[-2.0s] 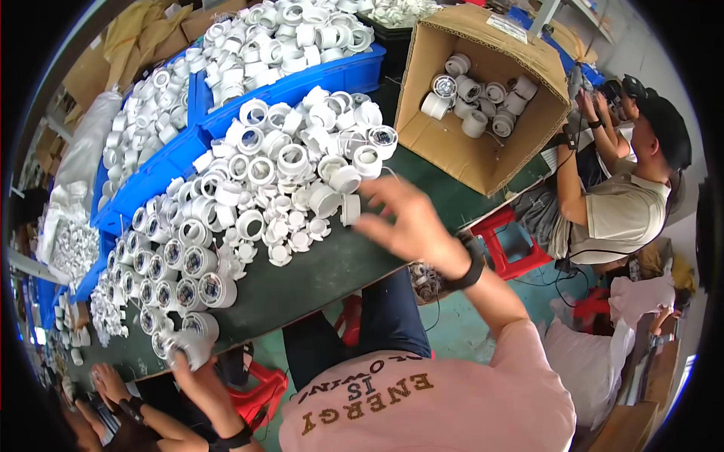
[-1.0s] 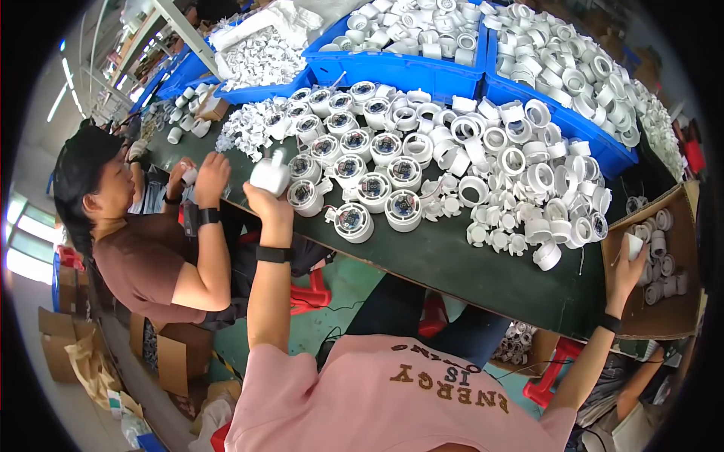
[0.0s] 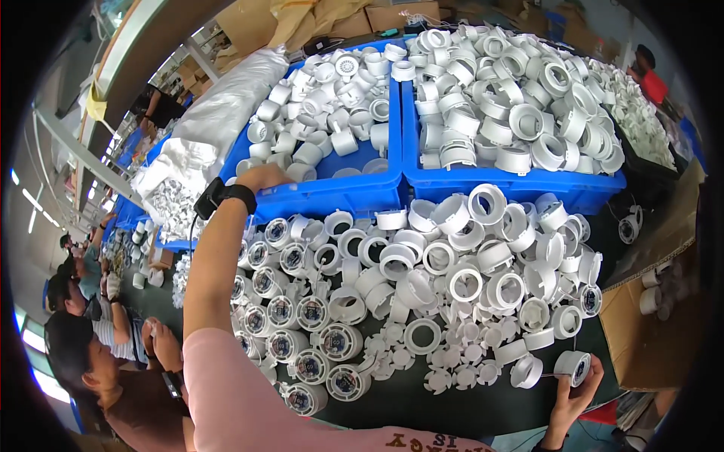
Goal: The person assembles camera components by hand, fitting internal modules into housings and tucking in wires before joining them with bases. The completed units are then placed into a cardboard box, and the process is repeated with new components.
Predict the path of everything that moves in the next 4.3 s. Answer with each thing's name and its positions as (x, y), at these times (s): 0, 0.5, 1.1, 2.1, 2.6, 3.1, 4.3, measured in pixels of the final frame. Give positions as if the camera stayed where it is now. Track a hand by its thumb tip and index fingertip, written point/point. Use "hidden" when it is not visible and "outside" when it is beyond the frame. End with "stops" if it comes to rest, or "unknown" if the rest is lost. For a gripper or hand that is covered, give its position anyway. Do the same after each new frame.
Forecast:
white wired camera module: (572, 366) (516, 408) outside (240, 385) (229, 364) stops
white housing with hinged bracket: hidden (364, 372) outside (235, 385) (235, 367) stops
left hand: (295, 185)/(278, 180) (339, 334)/(368, 297) outside/(414, 450) (226, 374)/(237, 369) (212, 260)/(201, 246) (299, 171)/(283, 155) (375, 408)/(410, 384)
right hand: (566, 375)/(590, 356) (519, 450)/(536, 389) outside (630, 328)/(647, 308) unknown

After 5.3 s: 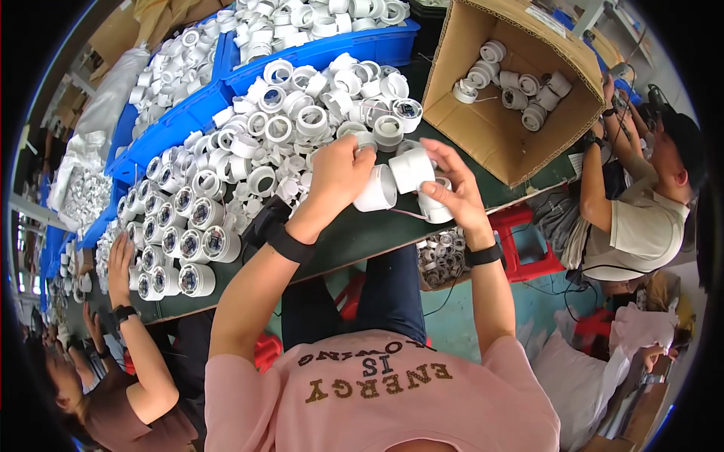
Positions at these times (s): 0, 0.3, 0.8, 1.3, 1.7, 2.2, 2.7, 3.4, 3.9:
white housing with hinged bracket: (362, 144) (367, 143) (355, 175) (340, 218) (318, 238) (328, 262) (298, 261) (270, 265) (257, 273)
white wired camera module: (377, 188) (381, 192) (375, 201) (374, 201) (373, 201) (352, 208) (321, 217) (287, 220) (276, 224)
white wired camera module: (436, 202) (436, 202) (436, 202) (436, 202) (436, 202) (436, 202) (436, 202) (356, 260) (429, 187)
white wired camera module: (412, 169) (403, 168) (403, 168) (403, 168) (403, 168) (403, 168) (401, 212) (394, 293) (455, 227)
left hand: (368, 150)/(351, 163) (372, 149)/(357, 162) (375, 158)/(372, 168) (366, 233)/(347, 192) (322, 209)/(324, 196) (329, 222)/(344, 187) (280, 237)/(302, 185) (241, 252)/(259, 187) (228, 246)/(250, 197)
right hand: (424, 185)/(428, 142) (401, 213)/(401, 164) (394, 219)/(395, 173) (378, 229)/(373, 200) (397, 200)/(400, 192) (374, 230)/(382, 191) (362, 242)/(362, 185) (347, 296)/(312, 267) (427, 204)/(428, 176)

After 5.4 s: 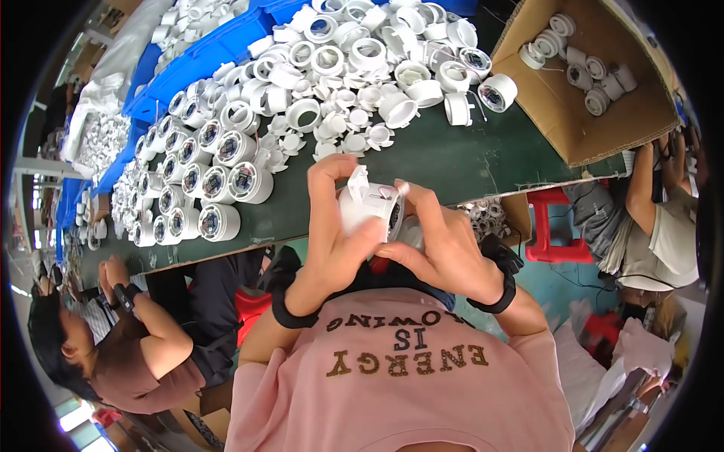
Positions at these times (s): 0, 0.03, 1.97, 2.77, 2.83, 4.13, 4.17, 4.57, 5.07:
white wired camera module: (412, 233) (408, 236) (455, 168) (466, 180) (464, 180) (453, 174) (455, 172) (449, 154) (429, 27)
white housing with hinged bracket: hidden hidden hidden hidden hidden outside outside (323, 26) (331, 34)
white housing with hinged bracket: hidden hidden hidden hidden hidden hidden hidden outside (283, 8)
left hand: (369, 207)/(351, 171) (375, 214)/(345, 172) (414, 143)/(430, 82) (250, 32)/(242, 25) (255, 34)/(246, 27) outside outside (300, 34)/outside (315, 41)/(334, 3)
right hand: (385, 255)/(400, 191) (382, 251)/(395, 190) (462, 192)/(467, 147) (462, 209)/(487, 175) (461, 208)/(487, 174) (447, 200)/(480, 168) (445, 198)/(480, 167) (442, 173)/(469, 139) (454, 24)/(423, 24)

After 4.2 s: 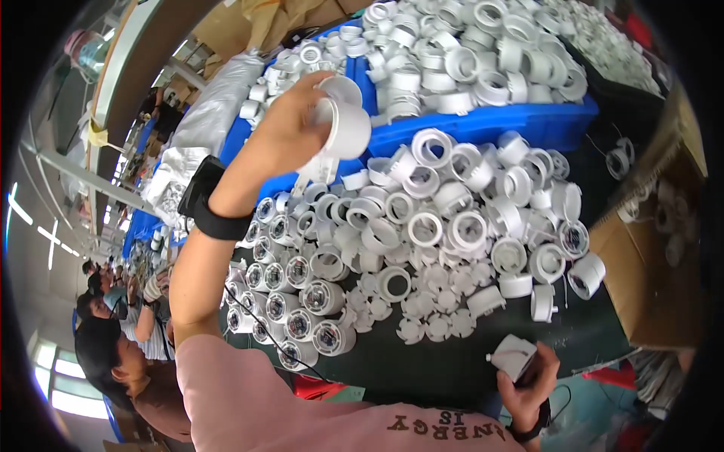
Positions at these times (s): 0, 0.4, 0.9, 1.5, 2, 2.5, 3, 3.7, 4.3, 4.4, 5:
white wired camera module: (514, 357) (515, 370) (538, 420) (437, 207) (427, 232) (499, 171) outside outside outside outside (253, 339)
white housing with hinged bracket: (339, 90) (420, 220) (427, 260) (420, 236) (406, 228) (441, 268) outside outside outside (353, 451) (261, 341)
white housing with hinged bracket: (340, 132) hidden hidden hidden (416, 287) (402, 308) stops
white housing with hinged bracket: hidden (373, 148) (365, 179) (355, 217) stops
left hand: (330, 125)/(342, 108) (384, 192)/(423, 138) (400, 211)/(422, 160) (425, 212)/(430, 160) (442, 191)/(436, 204) (454, 223)/(460, 206) (393, 353)/(424, 300) (340, 422)/(347, 380) (371, 431)/(358, 389) (371, 420)/(364, 375) (244, 335)/(247, 329)
right hand: (499, 373)/(539, 346) (501, 359)/(536, 325) (548, 285)/(518, 236) (440, 157)/(465, 151) (428, 181)/(484, 147) (488, 137)/(509, 145) (374, 352)/(393, 294) (388, 443)/(399, 395) (383, 440)/(398, 409) (383, 435)/(391, 410) (587, 282)/(594, 250)

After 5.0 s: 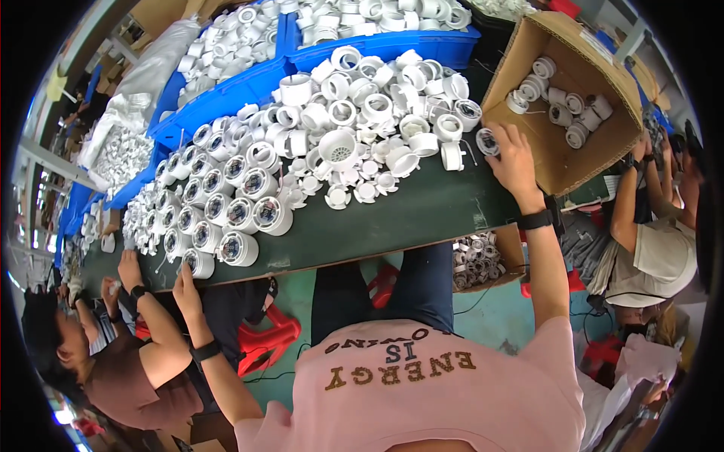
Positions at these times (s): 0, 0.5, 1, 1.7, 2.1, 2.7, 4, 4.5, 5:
white wired camera module: (490, 141) (449, 172) (404, 231) (377, 263) (339, 267) (188, 278) (182, 265) stops
white housing with hinged bracket: (338, 149) (341, 149) (372, 230) (355, 262) (325, 255) (196, 279) (189, 266) stops
white wired camera module: (517, 102) (517, 102) (517, 102) (517, 102) (517, 102) (516, 103) (363, 235) (358, 239) (355, 244)
white plastic ring collar: (451, 156) (451, 156) (451, 156) (451, 156) (451, 156) (451, 156) (452, 156) (399, 252) (389, 250)
left hand: (185, 267)/(187, 266) (353, 168)/(319, 134) (378, 245)/(367, 181) (360, 256)/(366, 224) (333, 271)/(317, 236) (173, 270)/(177, 266) (338, 204)/(373, 210) (363, 235)/(366, 215) (332, 231)/(362, 215)
right hand: (495, 155)/(492, 125) (470, 175)/(455, 158) (423, 266)/(404, 202) (382, 295)/(377, 240) (364, 286)/(360, 240) (505, 106)/(525, 98) (452, 161)/(451, 171) (379, 272)/(405, 220) (381, 268)/(394, 222)

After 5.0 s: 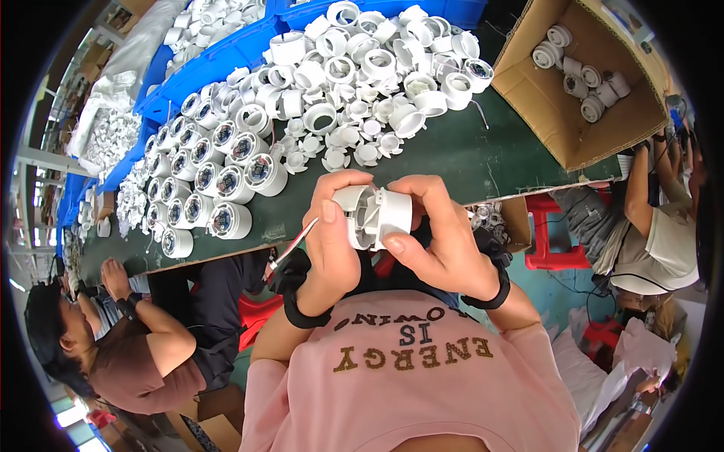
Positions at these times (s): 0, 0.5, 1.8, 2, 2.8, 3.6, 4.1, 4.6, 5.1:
white housing with hinged bracket: (287, 49) (287, 49) (283, 54) (282, 55) (348, 223) (207, 267) (179, 230) hidden hidden
white wired camera module: (354, 216) (359, 222) (426, 153) (432, 138) (379, 217) (211, 266) (172, 228) hidden hidden
white plastic ring collar: (394, 219) (391, 223) (403, 176) (406, 164) hidden hidden hidden hidden hidden
left hand: (327, 199)/(363, 179) (349, 220)/(359, 182) (294, 66)/(251, 50) (300, 66)/(266, 40) (340, 219)/(353, 181) (198, 270)/(206, 264) (162, 222)/(169, 230) (156, 245)/(150, 244) (170, 226)/(160, 222)
right hand: (385, 242)/(400, 187) (393, 237)/(393, 190) (403, 183)/(422, 144) (414, 174)/(428, 131) (379, 250)/(379, 186) (362, 254)/(347, 217) (531, 81)/(541, 74) (604, 78)/(623, 82) (561, 67)/(588, 72)

